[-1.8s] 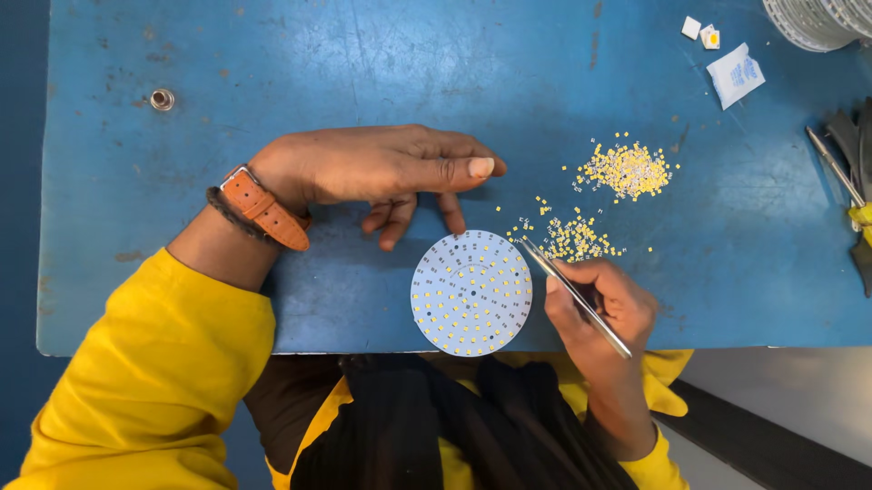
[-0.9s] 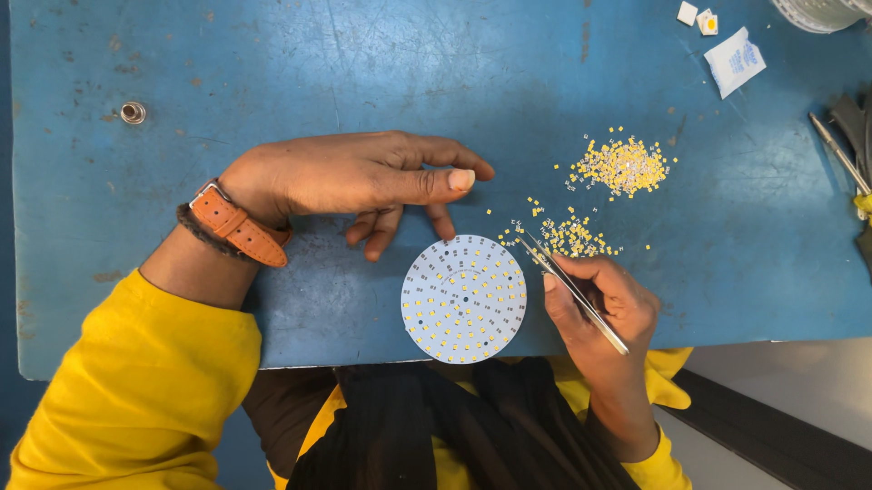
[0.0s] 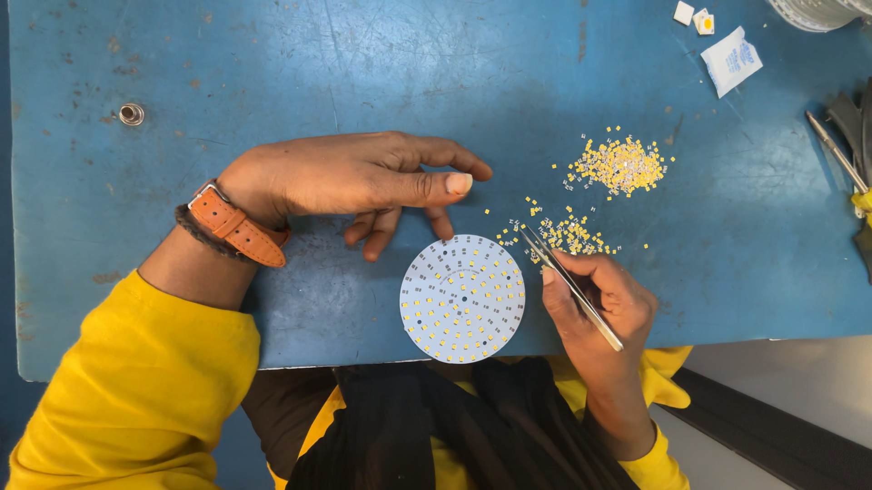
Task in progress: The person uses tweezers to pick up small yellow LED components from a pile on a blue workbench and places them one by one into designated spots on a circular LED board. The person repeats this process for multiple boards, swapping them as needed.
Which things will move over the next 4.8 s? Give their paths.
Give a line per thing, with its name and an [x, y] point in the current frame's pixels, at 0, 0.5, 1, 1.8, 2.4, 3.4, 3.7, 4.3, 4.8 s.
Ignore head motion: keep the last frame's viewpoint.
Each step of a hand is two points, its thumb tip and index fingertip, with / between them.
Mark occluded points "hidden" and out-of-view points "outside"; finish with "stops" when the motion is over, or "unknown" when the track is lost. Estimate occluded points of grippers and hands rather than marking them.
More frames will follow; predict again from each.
metal tweezers: [572, 289] [571, 301] [501, 320] [551, 276] [505, 322] [571, 267] [570, 271] [544, 311] [592, 337]
left hand: [463, 184]/[483, 170] [473, 186]/[486, 174] [479, 186]/[493, 174] [474, 192]/[488, 182] [479, 194]/[491, 181] [467, 197]/[486, 180] [467, 198]/[486, 181] [476, 194]/[492, 178] [481, 190]/[495, 179]
right hand: [546, 271]/[560, 257] [545, 281]/[554, 272] [476, 307]/[484, 291] [524, 260]/[540, 245] [480, 301]/[493, 293] [548, 251]/[565, 239] [545, 252]/[561, 240] [516, 292]/[526, 280] [556, 320]/[565, 307]

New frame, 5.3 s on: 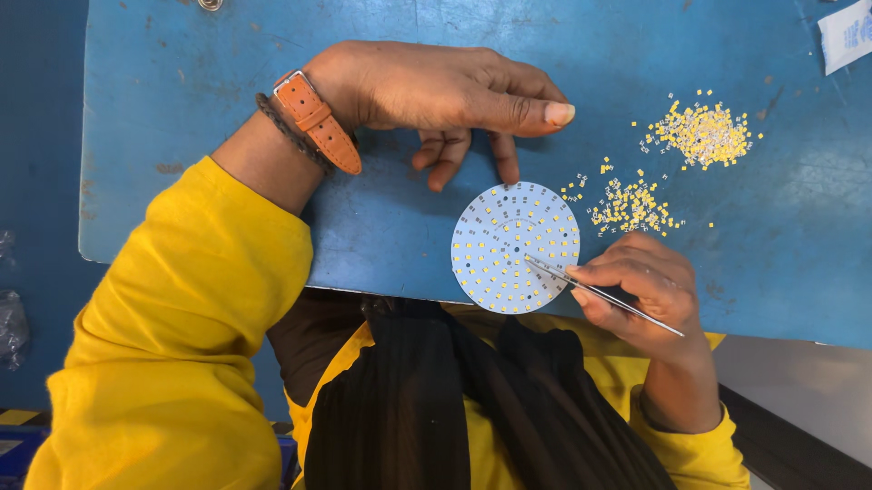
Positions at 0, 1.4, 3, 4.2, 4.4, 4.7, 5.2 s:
metal tweezers: [605, 297] [602, 285] [625, 245] [625, 252] [627, 247] stops
right hand: [571, 294]/[578, 272] [566, 280]/[575, 258] [592, 227]/[610, 210] [585, 237]/[602, 220] [595, 231]/[613, 215] [587, 232]/[606, 214] [590, 231]/[607, 211]

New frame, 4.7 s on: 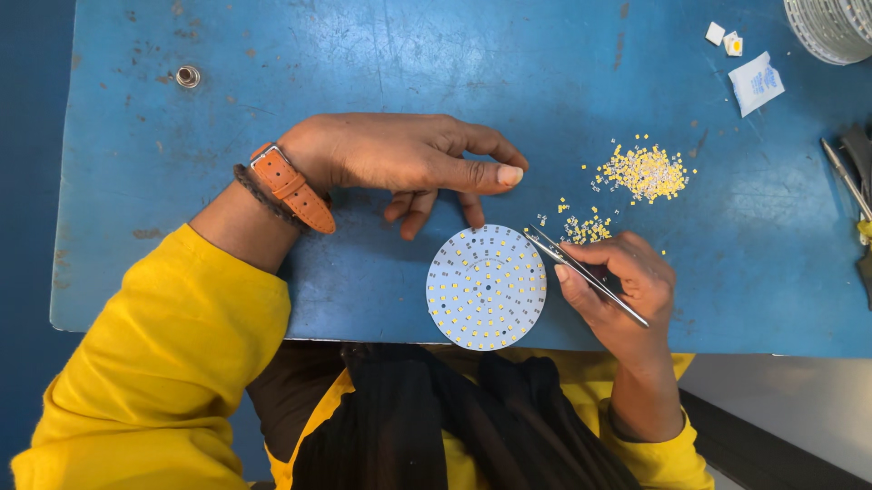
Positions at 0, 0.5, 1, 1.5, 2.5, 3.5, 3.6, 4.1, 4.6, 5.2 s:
metal tweezers: [587, 278] [590, 274] [543, 305] [535, 308] [591, 282] [518, 294] [518, 294] [616, 268] [599, 263] [599, 331]
right hand: [555, 267]/[570, 249] [558, 265]/[571, 246] [513, 303]/[522, 282] [501, 307]/[511, 284] [560, 271]/[574, 255] [487, 281]/[502, 264] [486, 281]/[500, 265] [592, 245]/[603, 236] [573, 244]/[589, 229] [573, 328]/[572, 308]

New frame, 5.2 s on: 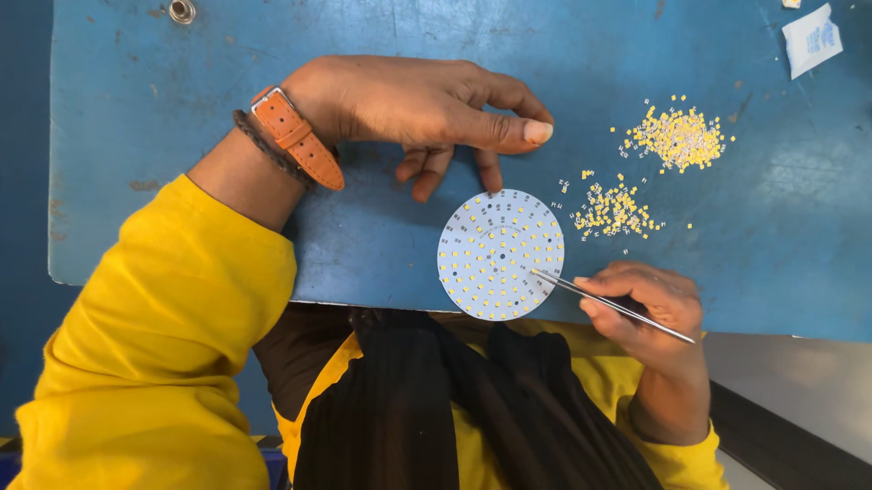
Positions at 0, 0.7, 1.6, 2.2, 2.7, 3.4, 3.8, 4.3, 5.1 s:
metal tweezers: [613, 306] [656, 252] [618, 243] [624, 242] [612, 301] [642, 246] [627, 240] [626, 241] [580, 337]
left hand: [539, 135]/[537, 130] [528, 143]/[535, 130] [517, 157]/[530, 130] [520, 158]/[536, 130] [527, 152]/[538, 126] [516, 161]/[534, 130] [511, 166]/[526, 131] [513, 164]/[531, 130] [519, 156]/[533, 127]
right hand: [586, 303]/[586, 282] [626, 234]/[633, 221] [589, 226]/[606, 211] [599, 225]/[614, 212] [586, 306]/[587, 281] [616, 225]/[628, 215] [597, 223]/[612, 210] [597, 230]/[610, 212] [552, 320]/[565, 309]

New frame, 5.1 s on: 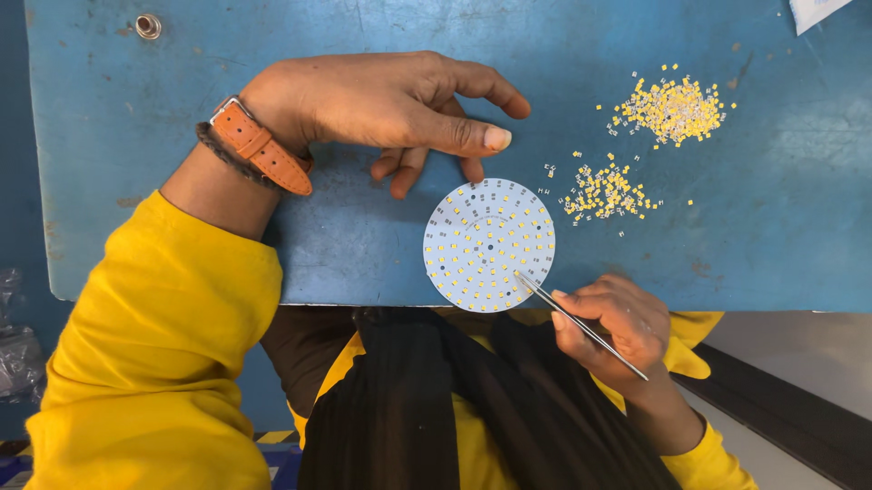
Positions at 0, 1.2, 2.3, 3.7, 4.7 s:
metal tweezers: [582, 325] [623, 287] [624, 293] [639, 300] [605, 270]
left hand: [498, 146]/[518, 113] [481, 157]/[510, 118] [496, 148]/[522, 112] [485, 152]/[518, 113] [508, 146]/[529, 112]
right hand: [553, 309]/[565, 298] [592, 269]/[608, 253] [592, 294]/[592, 272] [605, 292]/[619, 274] [569, 258]/[581, 243]

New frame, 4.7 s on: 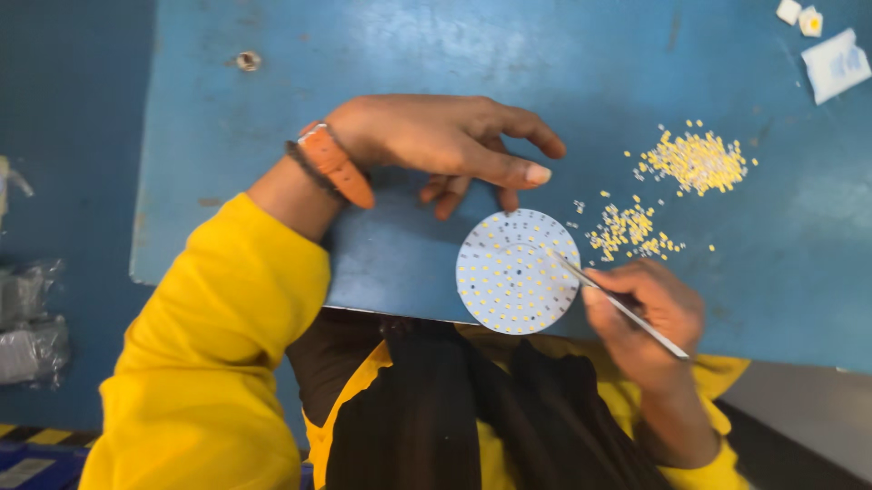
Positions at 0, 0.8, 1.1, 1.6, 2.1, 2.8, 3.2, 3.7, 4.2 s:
metal tweezers: [620, 306] [545, 295] [648, 278] [632, 261] [631, 267] [554, 310] [547, 307] [638, 284] [632, 278]
left hand: [538, 182]/[557, 153] [543, 178]/[555, 151] [528, 180]/[547, 155] [523, 183]/[544, 155] [524, 184]/[546, 154] [533, 182]/[553, 153] [538, 184]/[553, 154] [526, 184]/[544, 155] [521, 188]/[543, 154]
right hand: [586, 292]/[598, 278] [522, 276]/[538, 268] [624, 253]/[637, 247] [608, 243]/[625, 230] [605, 245]/[623, 233] [534, 287]/[549, 278] [524, 286]/[541, 279] [612, 253]/[628, 251] [607, 254]/[629, 245]

